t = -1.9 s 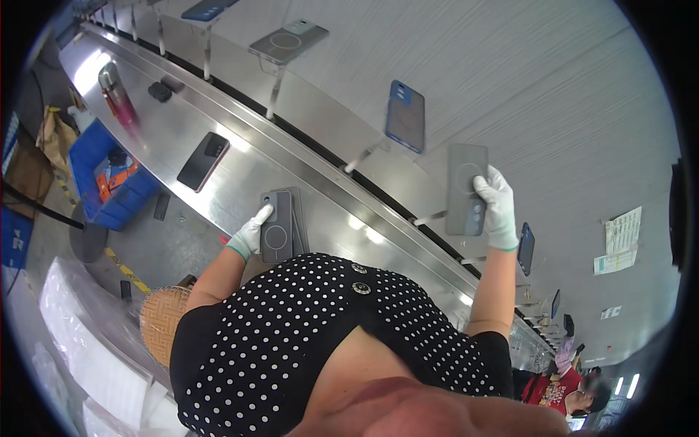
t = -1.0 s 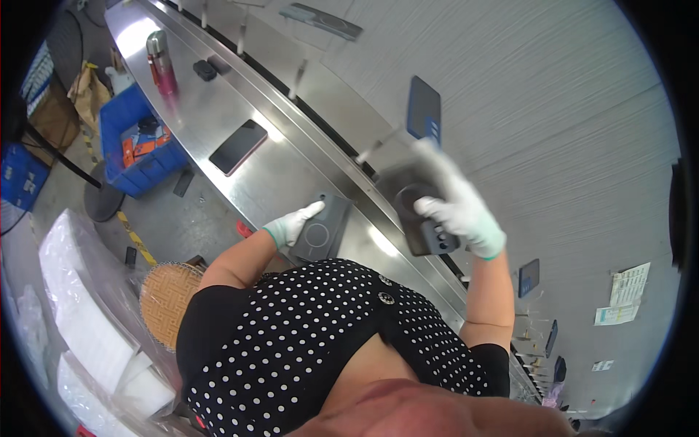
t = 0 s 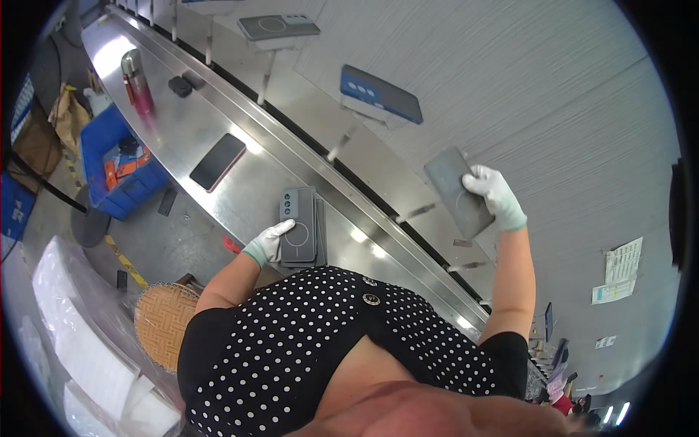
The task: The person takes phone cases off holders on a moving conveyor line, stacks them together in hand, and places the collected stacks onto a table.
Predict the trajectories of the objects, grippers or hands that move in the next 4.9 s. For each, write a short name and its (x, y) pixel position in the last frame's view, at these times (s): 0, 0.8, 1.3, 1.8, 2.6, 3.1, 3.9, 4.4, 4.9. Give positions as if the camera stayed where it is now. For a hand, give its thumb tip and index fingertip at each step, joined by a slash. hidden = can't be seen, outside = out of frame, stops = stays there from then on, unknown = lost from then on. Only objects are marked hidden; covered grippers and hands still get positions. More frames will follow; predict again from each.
stack of grey phone cases: (301, 228) (301, 230) (304, 228) (307, 233) (302, 234) (305, 230) (332, 249) (401, 354) (372, 388)
grey phone case with ring: (459, 192) (366, 168) (299, 228) hidden hidden hidden hidden hidden hidden
grey phone case with ring: hidden hidden hidden (427, 140) (364, 261) (385, 124) hidden hidden hidden
left hand: (290, 221)/(304, 225) (286, 217)/(305, 225) (280, 202)/(309, 214) (281, 208)/(310, 218) (270, 206)/(301, 215) (277, 204)/(307, 213) (317, 211)/(335, 221) (416, 337)/(411, 352) (327, 234)/(324, 245)
right hand: (462, 173)/(458, 178) (363, 158)/(358, 134) (304, 194)/(309, 186) (420, 114)/(417, 124) (367, 266)/(374, 263) (407, 110)/(398, 108) (357, 248)/(367, 226) (427, 359)/(419, 355) (415, 398)/(419, 397)

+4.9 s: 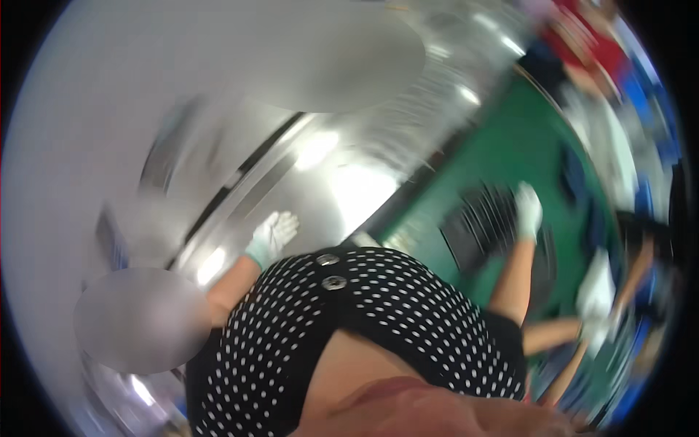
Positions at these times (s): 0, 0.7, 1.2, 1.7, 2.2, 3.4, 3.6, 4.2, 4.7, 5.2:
stack of grey phone cases: hidden (279, 17) (181, 251) (181, 89) (134, 213) (224, 314) (221, 307) (228, 302) (235, 290) (228, 302)
grey phone case with ring: hidden hidden hidden hidden hidden (118, 264) (130, 248) hidden hidden hidden
grey phone cases with rings: hidden hidden hidden hidden hidden hidden hidden hidden (157, 146) (130, 343)
left hand: (279, 213)/(293, 214) (230, 306)/(213, 304) (235, 313)/(218, 312) (234, 308)/(217, 307) (235, 310)/(218, 309) (235, 331)/(227, 327) (231, 321)/(223, 316) (247, 313)/(231, 304) (248, 312)/(230, 296) (237, 315)/(226, 309)
right hand: (520, 190)/(522, 182) (271, 11)/(277, 16) (177, 237)/(195, 228) (177, 93)/(180, 85) (124, 213)/(124, 210) (106, 258)/(123, 252) (119, 255)/(124, 239) (236, 311)/(233, 304) (148, 149)/(157, 142) (121, 344)/(123, 336)

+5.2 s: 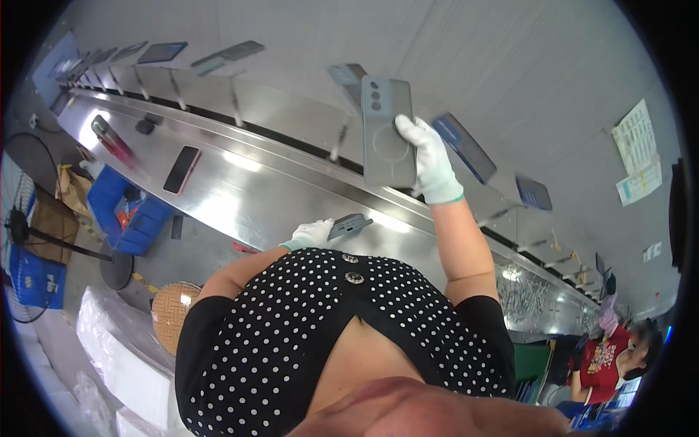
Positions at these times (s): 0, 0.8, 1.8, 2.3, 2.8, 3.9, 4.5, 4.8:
stack of grey phone cases: (347, 227) (330, 220) (323, 216) (302, 201) (315, 207) (317, 210) (309, 208) (385, 246)
grey phone cases with rings: (388, 131) (401, 124) (379, 92) (324, 200) hidden hidden hidden hidden
grey phone cases with rings: hidden hidden hidden hidden hidden (340, 125) (383, 179) (389, 236)
left hand: (340, 240)/(330, 224) (315, 236)/(318, 219) (312, 234)/(313, 203) (303, 203)/(303, 204) (308, 225)/(297, 205) (308, 229)/(302, 196) (308, 217)/(304, 202) (378, 241)/(378, 242)
right hand: (398, 122)/(389, 122) (405, 117)/(410, 98) (389, 81)/(381, 81) (330, 188)/(325, 177) (336, 172)/(340, 164) (349, 123)/(350, 116) (382, 184)/(398, 146) (392, 244)/(408, 230)

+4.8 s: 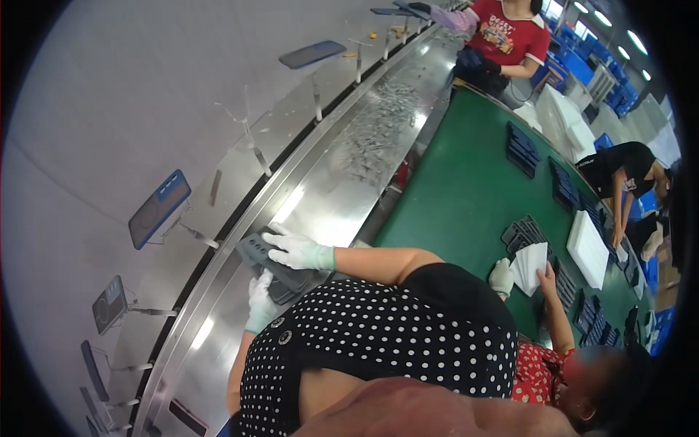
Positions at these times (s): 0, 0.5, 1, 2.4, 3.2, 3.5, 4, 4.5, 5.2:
stack of grey phone cases: (275, 265) (429, 192) (404, 205) hidden hidden hidden hidden hidden hidden
stack of grey phone cases: hidden hidden hidden (226, 322) (230, 333) (235, 332) (227, 343) (221, 358) (221, 343)
grey phone cases with rings: hidden hidden hidden hidden (163, 325) (187, 279) (197, 322) hidden hidden
left hand: (270, 270)/(274, 265) (413, 210)/(403, 200) (272, 277)/(281, 271) (224, 323)/(217, 317) (236, 342)/(232, 340) (241, 341)/(231, 335) (218, 344)/(217, 339) (214, 352)/(209, 350) (228, 348)/(210, 345)
right hand: (274, 259)/(267, 232) (449, 188)/(446, 185) (340, 130)/(334, 128) (191, 247)/(189, 248) (152, 323)/(146, 312) (165, 261)/(168, 256) (181, 319)/(161, 297) (183, 241)/(178, 251) (153, 338)/(150, 330)

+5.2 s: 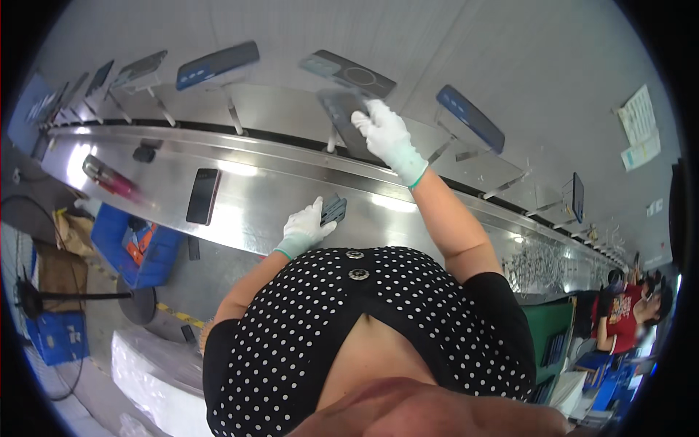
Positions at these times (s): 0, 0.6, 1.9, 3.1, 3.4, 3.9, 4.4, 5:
stack of grey phone cases: (333, 212) (329, 212) (335, 209) (338, 209) (335, 208) (340, 215) (301, 223) (295, 218)
grey phone cases with rings: (352, 123) (465, 135) (287, 86) (322, 72) (382, 117) (344, 213) hidden hidden
left hand: (333, 225)/(317, 197) (327, 227)/(315, 200) (326, 227)/(322, 204) (329, 226)/(322, 202) (330, 224)/(322, 202) (311, 196)/(341, 199) (279, 209)/(299, 204) (286, 217)/(299, 211)
right hand: (355, 120)/(358, 112) (470, 111)/(470, 121) (302, 88)/(303, 62) (313, 47)/(316, 54) (386, 98)/(379, 91) (355, 206)/(356, 182) (285, 146)/(281, 136) (257, 49)/(260, 60)

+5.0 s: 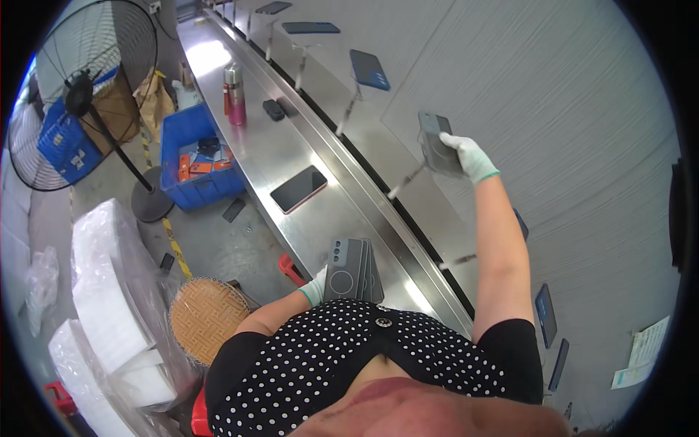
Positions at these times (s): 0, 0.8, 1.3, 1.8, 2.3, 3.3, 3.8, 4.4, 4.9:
stack of grey phone cases: (352, 270) (443, 337) outside outside hidden hidden hidden hidden hidden
grey phone case with ring: (439, 143) (452, 335) hidden hidden hidden hidden hidden hidden hidden
blue phone case: hidden hidden hidden hidden (548, 365) (429, 377) (329, 299) (312, 281) (304, 266)
blue phone case with ring: hidden hidden hidden hidden hidden hidden hidden (372, 286) (372, 266)
left hand: (348, 264)/(361, 268) (438, 340)/(439, 340) outside (416, 358)/(405, 364) (382, 346)/(382, 352) (399, 335)/(403, 318) (320, 312)/(310, 301) (298, 288)/(294, 278) (292, 272)/(291, 266)
right hand: (441, 132)/(434, 140) (446, 355)/(469, 348) outside outside (559, 361)/(565, 357) (435, 385)/(440, 365) (405, 296)/(395, 284) (399, 273)/(411, 257) (378, 259)/(395, 237)

